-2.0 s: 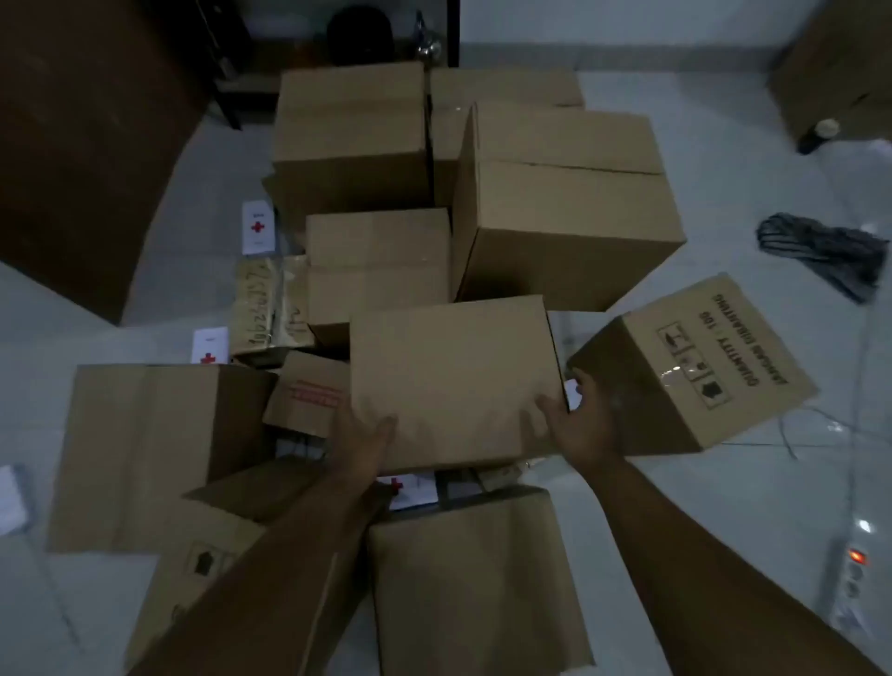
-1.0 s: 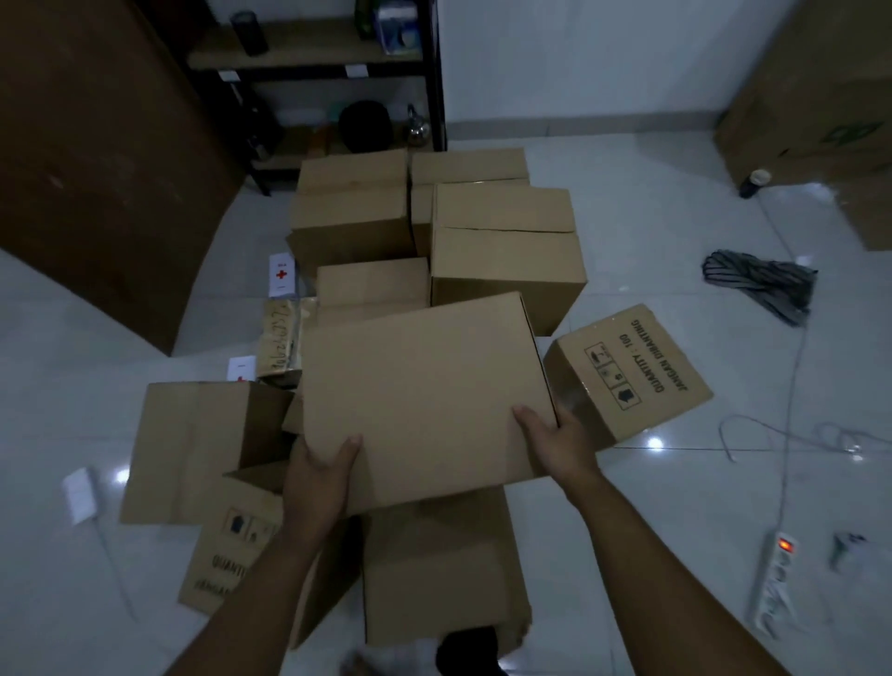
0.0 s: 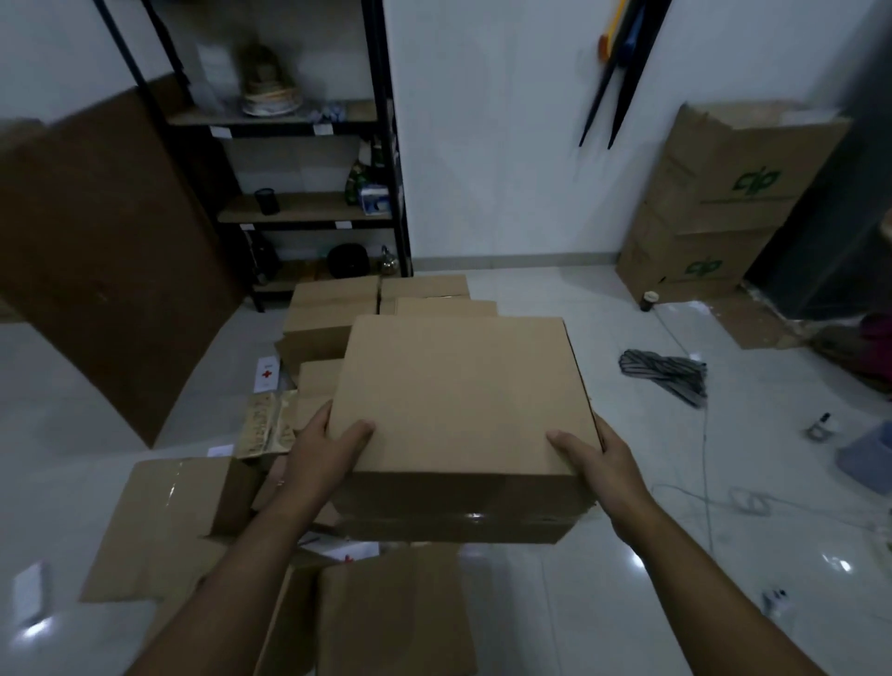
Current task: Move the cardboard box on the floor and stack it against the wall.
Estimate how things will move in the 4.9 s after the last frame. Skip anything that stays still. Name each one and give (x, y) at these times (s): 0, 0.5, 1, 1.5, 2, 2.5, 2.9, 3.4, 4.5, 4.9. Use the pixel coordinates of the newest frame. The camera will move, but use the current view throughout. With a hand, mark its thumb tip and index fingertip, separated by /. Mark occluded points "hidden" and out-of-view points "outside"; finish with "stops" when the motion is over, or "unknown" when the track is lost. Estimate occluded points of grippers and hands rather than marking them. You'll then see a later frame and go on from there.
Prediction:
plain taped cardboard box: (463, 425) (584, 378) (602, 304) (617, 260) (630, 215) (583, 194) (543, 181) (507, 182) (466, 274) (453, 272)
left hand: (368, 420)/(353, 401) (525, 358)/(510, 345) (556, 268)/(553, 260) (599, 216)/(586, 218) (630, 176)/(612, 188) (570, 153)/(562, 164) (524, 142)/(522, 147) (503, 140)/(477, 153) (446, 252)/(441, 265) (451, 258)/(441, 261)
right hand: (553, 430)/(568, 407) (728, 333)/(720, 318) (716, 246)/(709, 239) (701, 191)/(692, 192) (690, 139)/(684, 141) (625, 122)/(621, 124) (572, 112)/(573, 120) (518, 122)/(516, 128) (459, 233)/(456, 223) (466, 247)/(460, 236)

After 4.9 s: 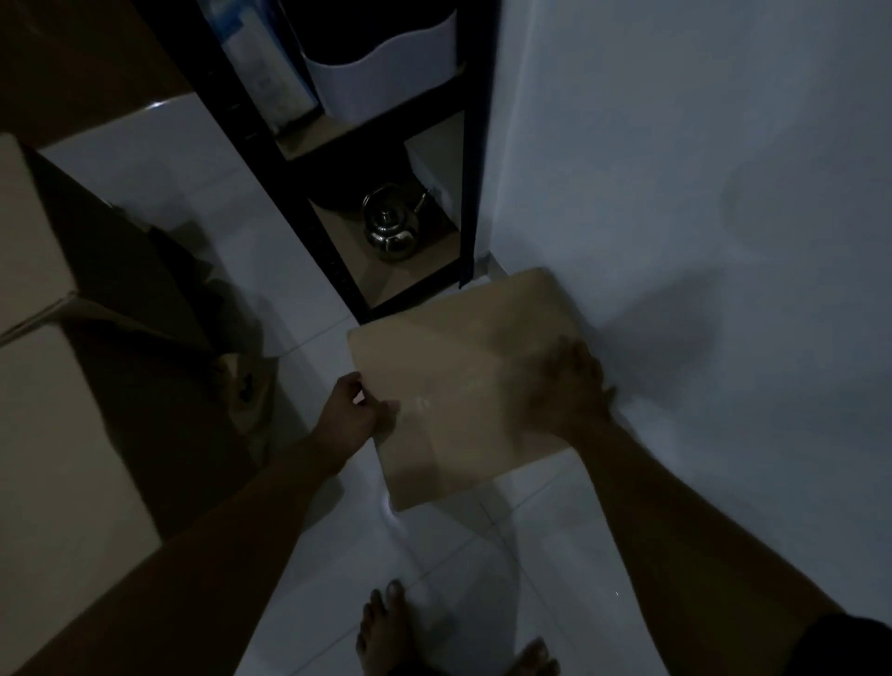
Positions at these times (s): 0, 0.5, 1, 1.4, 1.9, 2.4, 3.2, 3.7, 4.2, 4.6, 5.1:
plain taped cardboard box: (471, 387) (476, 362) (462, 330) stops
left hand: (398, 405)/(379, 379) (409, 447)/(381, 371) (401, 387)/(376, 340) (364, 405)/(357, 372) outside unknown
right hand: (526, 396)/(567, 343) (522, 423)/(551, 386) (518, 376)/(536, 345) (542, 386)/(561, 347) outside/(663, 587) unknown

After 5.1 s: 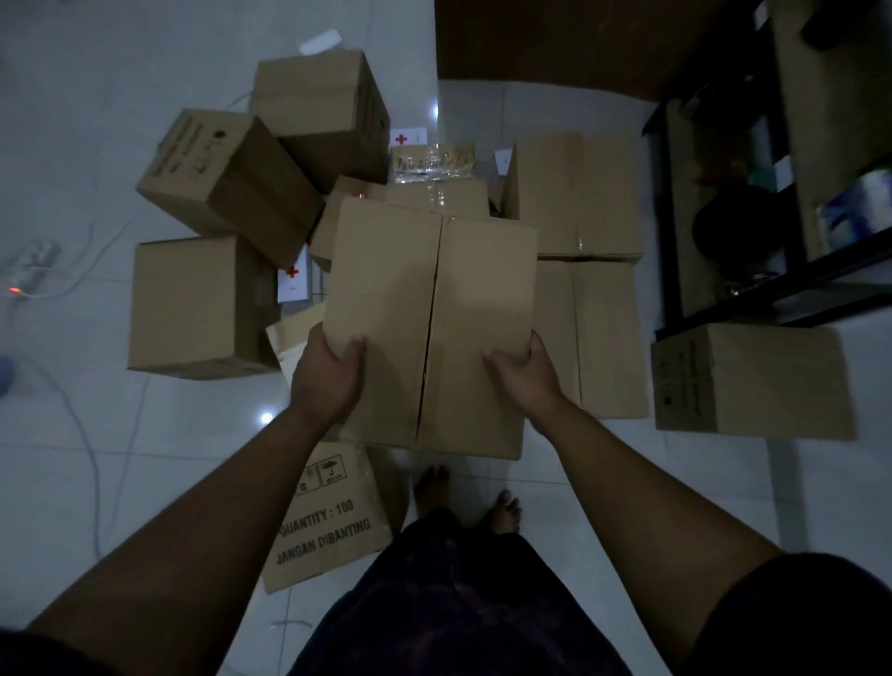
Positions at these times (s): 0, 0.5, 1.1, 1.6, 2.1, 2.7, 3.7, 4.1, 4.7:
cardboard box with dark center seam: (429, 328) (491, 311) (730, 452) (815, 544) (865, 563) (779, 532) (723, 486) (728, 484) (742, 475)
left hand: (360, 331)/(337, 325) (405, 321)/(385, 293) (717, 430)/(705, 398) outside/(891, 491) outside outside/(874, 484) (729, 473)/(785, 456) (740, 469)/(764, 460) (838, 517)/(833, 521)
right hand: (486, 347)/(512, 328) (570, 361)/(603, 336) (868, 612)/outside outside outside outside (779, 544)/(809, 548) (793, 560)/(820, 558) outside

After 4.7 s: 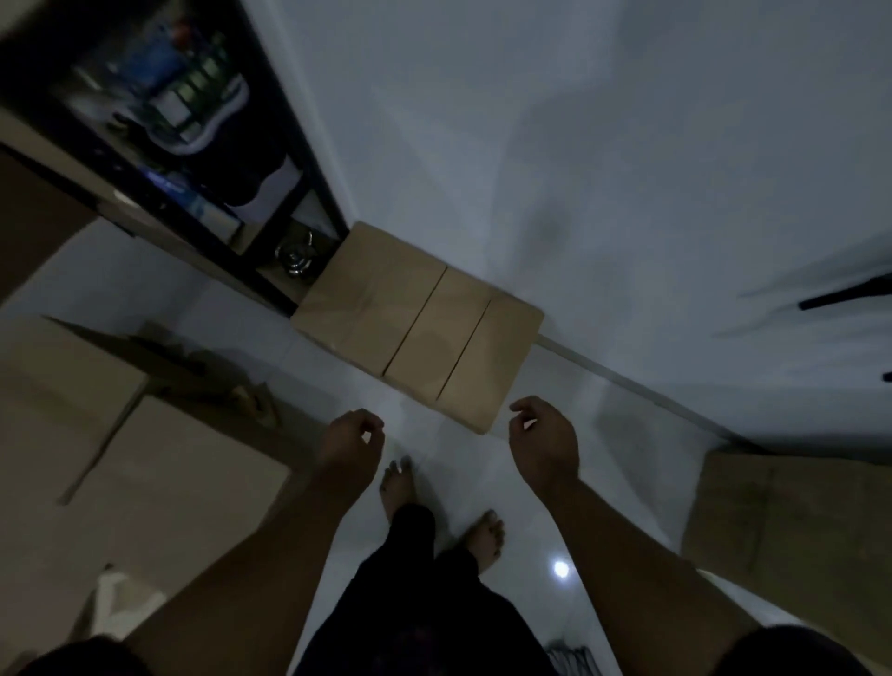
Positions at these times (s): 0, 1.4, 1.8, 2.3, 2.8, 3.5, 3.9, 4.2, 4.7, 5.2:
left hand: (379, 428)/(383, 432) outside outside outside outside outside outside outside outside outside
right hand: (518, 419)/(510, 411) outside outside outside outside outside outside outside outside outside

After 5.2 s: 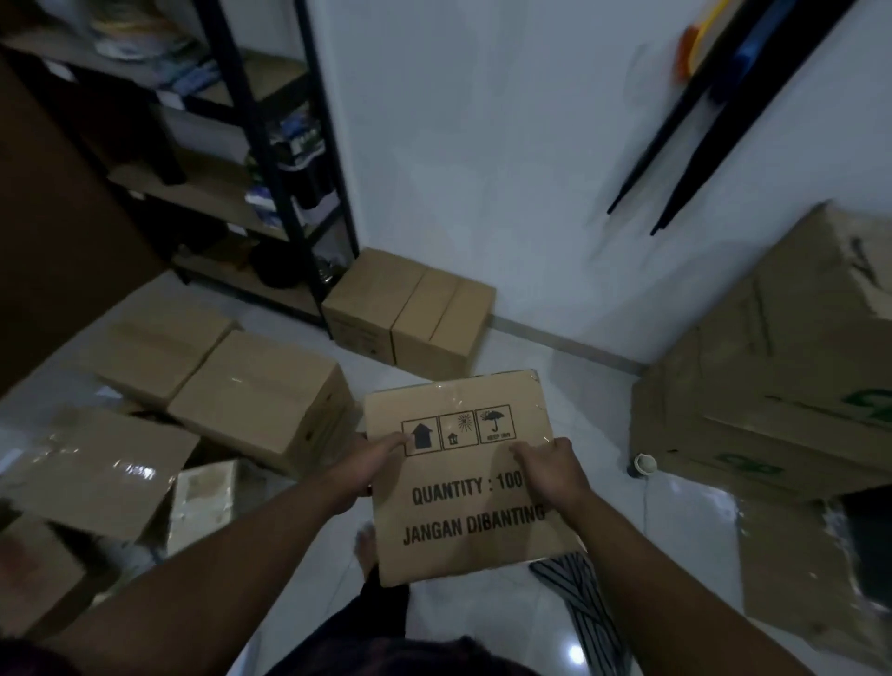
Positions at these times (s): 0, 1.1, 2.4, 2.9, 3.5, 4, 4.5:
cardboard box with printed quantity label: (467, 474) (542, 337) (517, 342) stops
left hand: (412, 433)/(398, 437) (517, 245)/(502, 279) (479, 363)/(478, 332) (474, 365)/(475, 339) (475, 332)/(472, 332) (434, 325)/(433, 333) (368, 365)/(369, 377)
right hand: (512, 442)/(540, 448) (598, 284)/(608, 322) (539, 373)/(551, 361) (540, 360)/(539, 363) (539, 346)/(533, 342) (554, 306)/(548, 311) (505, 309)/(499, 313)

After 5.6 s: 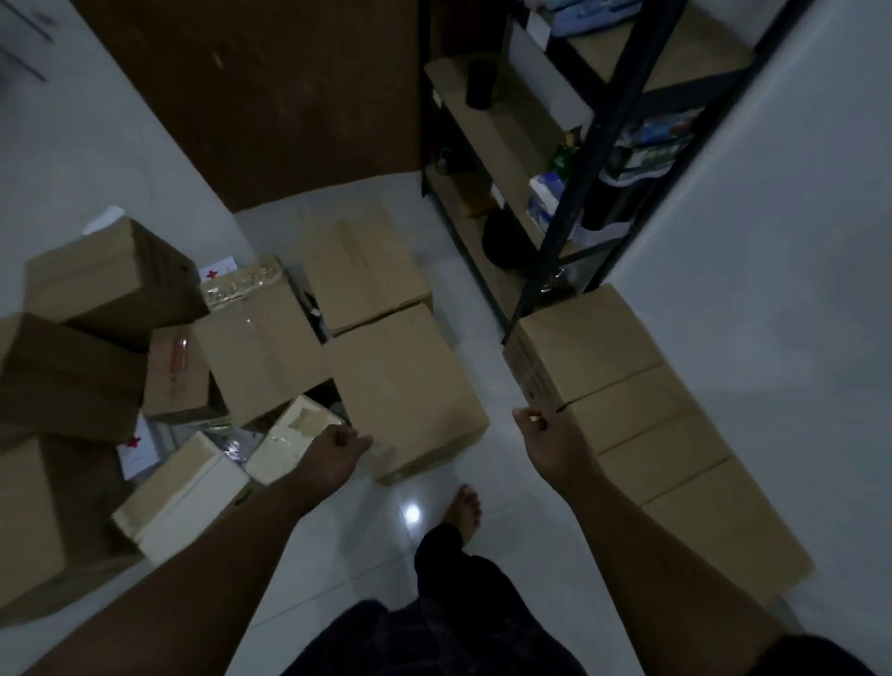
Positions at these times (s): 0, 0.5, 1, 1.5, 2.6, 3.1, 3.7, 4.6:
cardboard box sealed with clear tape: (406, 393) (406, 393) (405, 391) (421, 406) (579, 356) (615, 333) (614, 314) (629, 301)
left hand: (369, 433)/(358, 437) (369, 385)/(338, 390) (365, 372)/(350, 385) (383, 369)/(368, 381) (588, 305)/(565, 293) (606, 327)/(604, 284) (544, 332)/(596, 308) (560, 305)/(608, 294)
right hand: (516, 408)/(518, 420) (457, 361)/(475, 355) (427, 354)/(445, 353) (453, 363)/(473, 371) (639, 352)/(635, 383) (632, 340)/(675, 358) (576, 355)/(632, 348) (590, 359)/(628, 335)

